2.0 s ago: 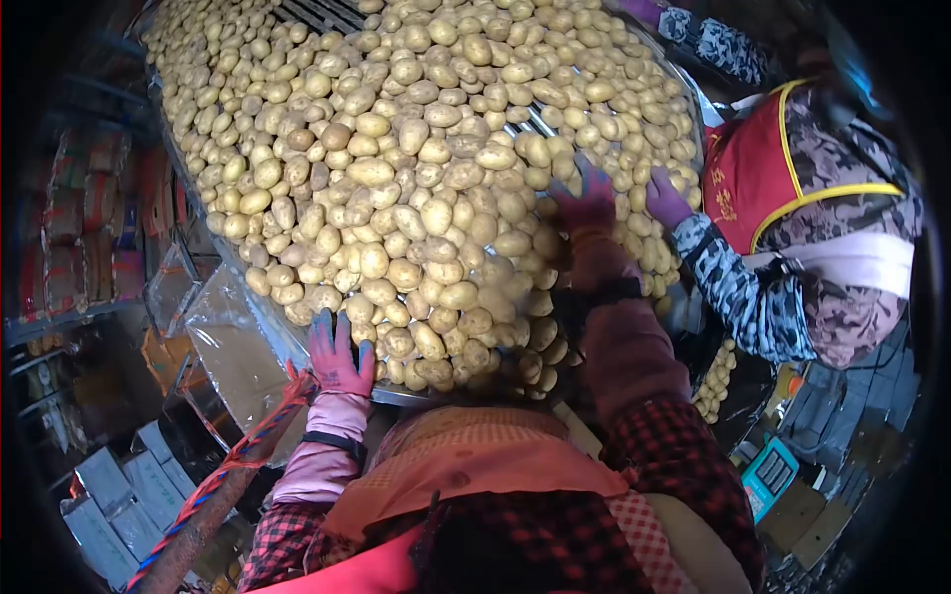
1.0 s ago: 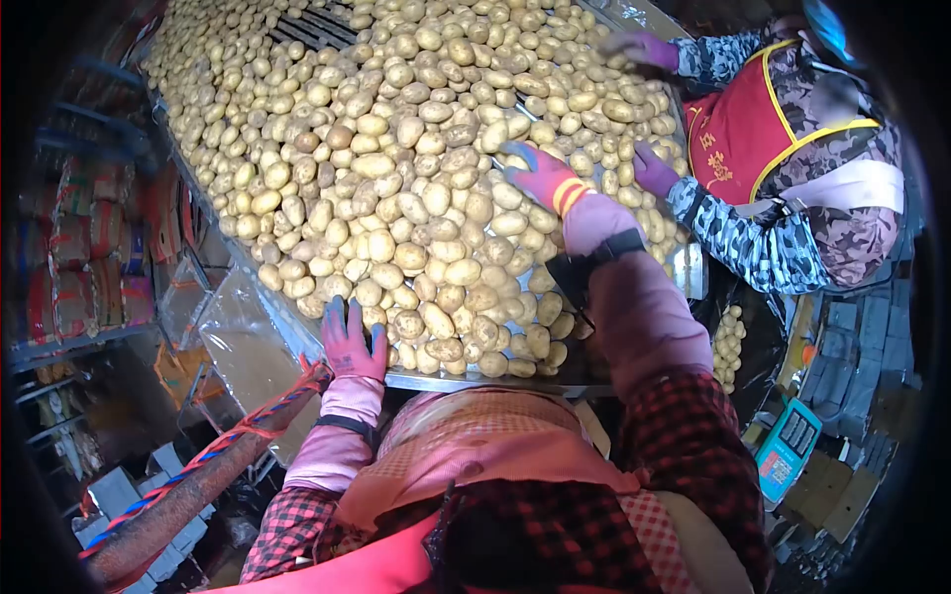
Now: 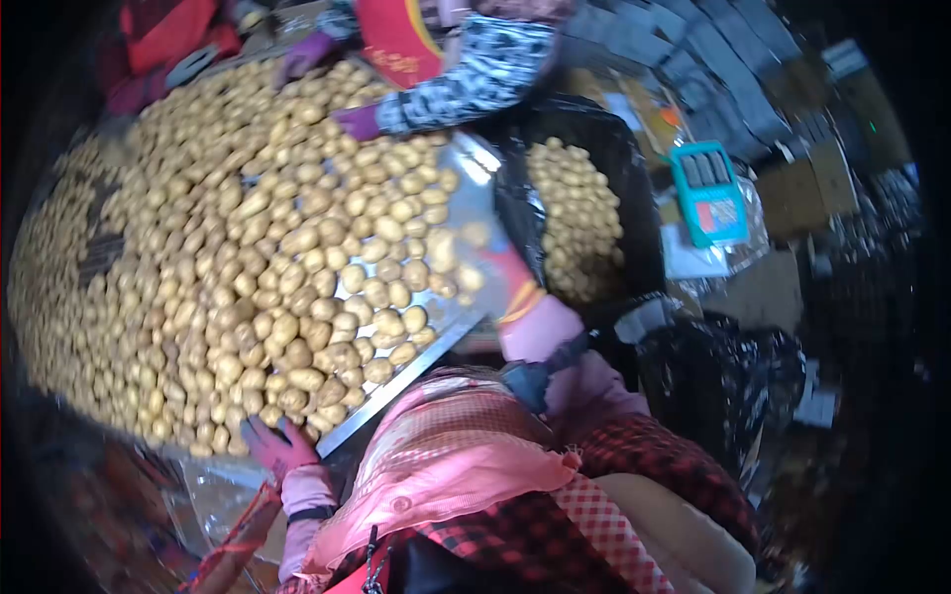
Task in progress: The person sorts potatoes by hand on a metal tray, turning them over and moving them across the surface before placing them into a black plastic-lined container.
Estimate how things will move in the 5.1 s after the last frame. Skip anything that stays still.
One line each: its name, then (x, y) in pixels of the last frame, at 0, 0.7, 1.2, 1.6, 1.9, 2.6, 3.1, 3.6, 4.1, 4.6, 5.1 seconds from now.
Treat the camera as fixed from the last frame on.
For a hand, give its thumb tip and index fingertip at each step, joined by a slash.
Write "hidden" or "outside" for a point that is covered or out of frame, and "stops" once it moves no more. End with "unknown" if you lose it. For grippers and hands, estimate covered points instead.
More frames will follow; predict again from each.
large oval yellow potato: hidden hidden hidden (251, 222) (261, 369) (336, 586) hidden hidden hidden hidden hidden
left hand: (285, 421)/(252, 417) (285, 422)/(250, 418) (284, 421)/(248, 416) (282, 423)/(249, 418) (287, 410)/(236, 390) (325, 586)/(318, 577) outside outside unknown
right hand: (461, 241)/(460, 214) (420, 260)/(429, 213) (315, 225)/(309, 184) (253, 233)/(247, 197) (255, 349)/(255, 338) (303, 438)/(307, 428) (332, 434)/(334, 428) (440, 357)/(437, 357) (499, 247)/(483, 191) unknown

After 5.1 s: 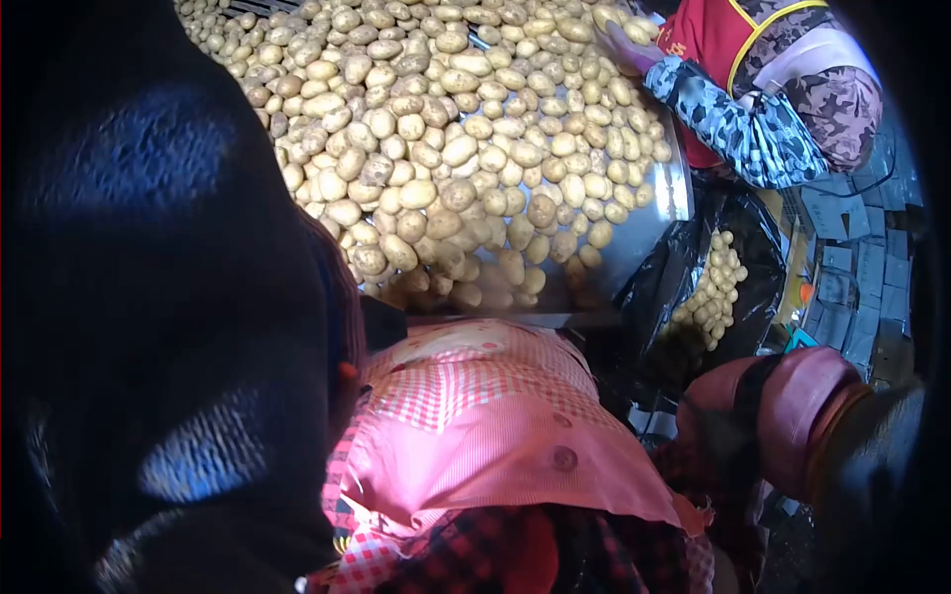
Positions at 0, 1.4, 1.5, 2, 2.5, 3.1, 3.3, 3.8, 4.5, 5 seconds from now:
small yellow potato: hidden (690, 210) (737, 264) hidden hidden hidden hidden hidden hidden hidden
small yellow potato: hidden hidden hidden hidden hidden (532, 203) (487, 192) (378, 113) hidden hidden

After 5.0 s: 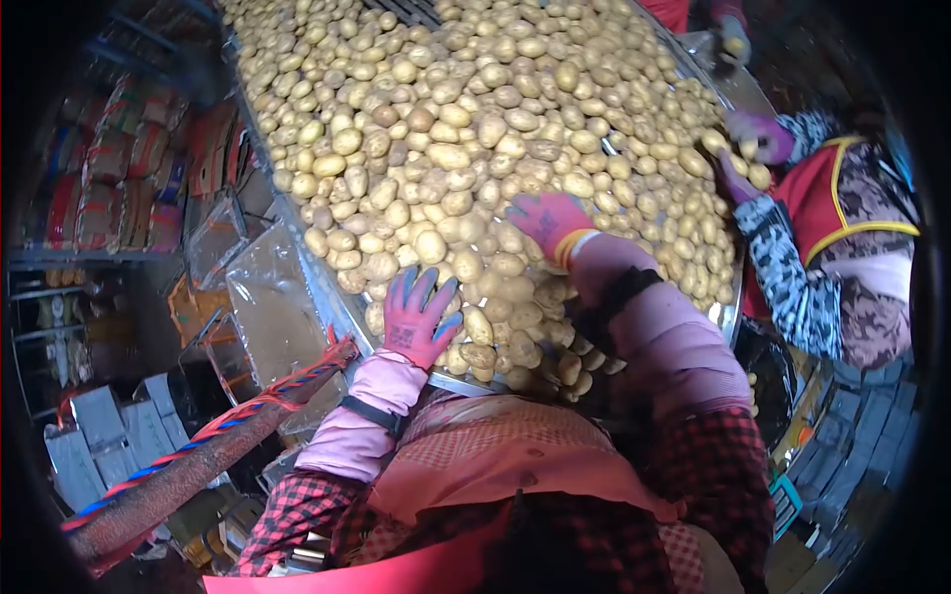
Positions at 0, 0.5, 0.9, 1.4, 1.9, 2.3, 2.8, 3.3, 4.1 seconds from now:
handful of small potatoes: hidden hidden hidden hidden (438, 292) (420, 330) (423, 328) (573, 327) hidden
left hand: (458, 322)/(451, 282) (405, 320)/(365, 289) (405, 319)/(364, 290) (411, 249)/(374, 220) (412, 274)/(459, 257) (409, 300)/(443, 294) (398, 306)/(422, 288) (501, 319)/(497, 272) (393, 315)/(398, 288)
right hand: (535, 227)/(514, 214) (590, 174)/(586, 168) (501, 208)/(496, 163) (498, 212)/(499, 172) (466, 192)/(478, 160) (475, 214)/(467, 190) (467, 235)/(455, 213) (617, 316)/(582, 302) (490, 247)/(485, 217)

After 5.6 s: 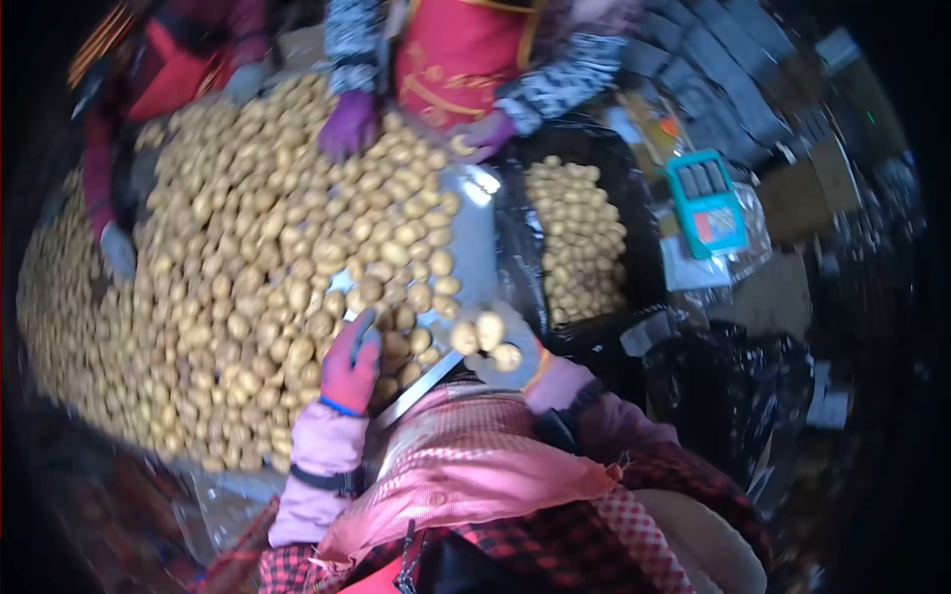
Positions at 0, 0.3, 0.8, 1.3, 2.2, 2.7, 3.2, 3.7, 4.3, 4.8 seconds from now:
handful of three small potatoes: (486, 339) (600, 295) hidden hidden hidden hidden hidden hidden hidden hidden
large heap of potatoes: hidden hidden hidden hidden (308, 350) (213, 288) hidden hidden hidden hidden
left hand: (374, 339)/(368, 316) (348, 335)/(352, 319) (314, 389)/(318, 374) (299, 450)/(330, 438) (247, 390)/(289, 359) (194, 295)/(200, 287) (171, 345)/(188, 319) (255, 394)/(275, 377) (226, 391)/(248, 367) (250, 381)/(270, 360)
right hand: (504, 350)/(477, 325) (585, 294)/(601, 270) (471, 203)/(461, 179) (382, 306)/(373, 244) (327, 326)/(313, 287) (234, 270)/(220, 269) (252, 189)/(252, 172) (256, 275)/(249, 251) (329, 301)/(310, 276) (297, 232)/(277, 221)

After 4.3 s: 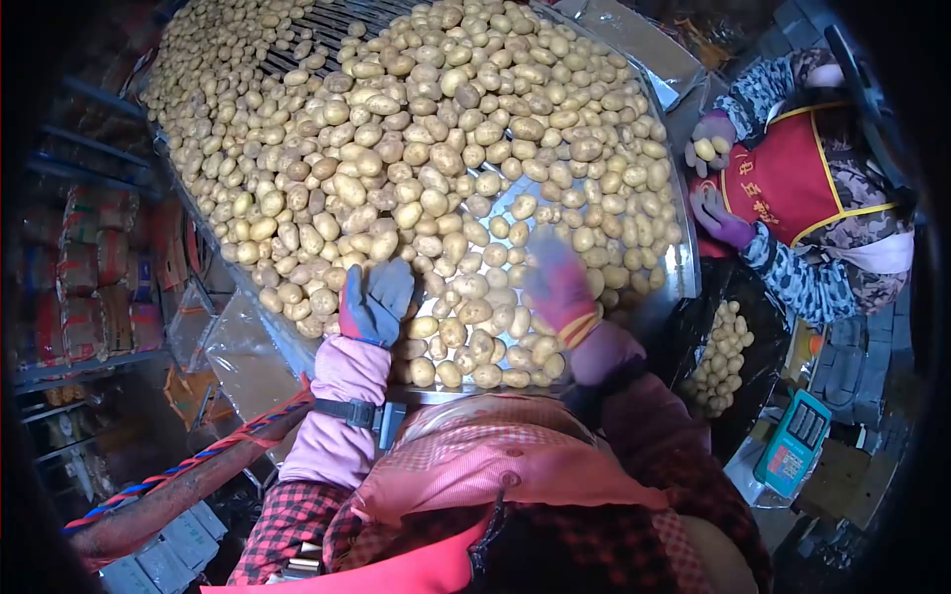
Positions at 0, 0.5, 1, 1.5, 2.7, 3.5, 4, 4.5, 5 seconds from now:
handful of small potatoes: hidden hidden hidden hidden (398, 332) (511, 339) (717, 399) hidden hidden
left hand: (352, 268)/(388, 262) (386, 281)/(418, 277) (424, 261)/(457, 260) (409, 257)/(442, 251) (405, 325)/(416, 305) (472, 327)/(493, 301) (557, 346)/(573, 332) (473, 302)/(483, 268) (437, 292)/(421, 253)
right hand: (519, 281)/(522, 247) (527, 188)/(517, 162) (517, 171)/(505, 164) (470, 193)/(479, 178) (423, 222)/(401, 203) (504, 342)/(492, 330) (687, 418)/(696, 408) (575, 401)/(569, 382) (552, 315)/(558, 291)

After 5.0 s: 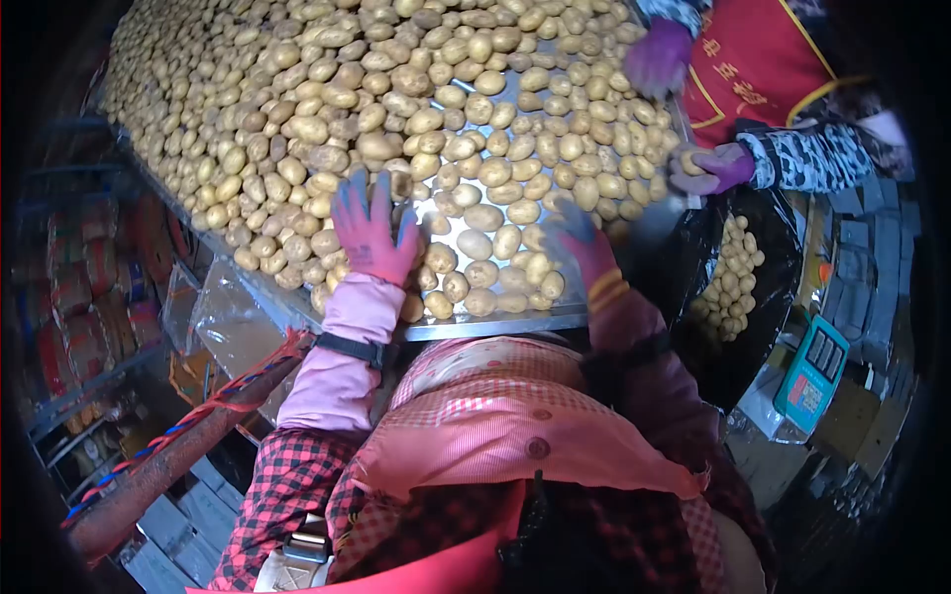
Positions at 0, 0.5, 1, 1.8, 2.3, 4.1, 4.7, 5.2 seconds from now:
long pale potato: hidden hidden hidden (440, 267) (447, 241) hidden hidden hidden
left hand: (415, 216)/(392, 175) (373, 237)/(357, 204) (382, 292)/(363, 258) (427, 288)/(423, 253) (415, 216)/(455, 195) (205, 460)/(205, 441) (351, 338)/(355, 310) (431, 246)/(399, 203)
right hand: (550, 230)/(555, 203) (551, 227)/(545, 189) (521, 271)/(513, 231) (520, 180)/(521, 145) (560, 227)/(566, 196) (430, 360)/(421, 330) (538, 371)/(540, 345) (566, 361)/(576, 334)

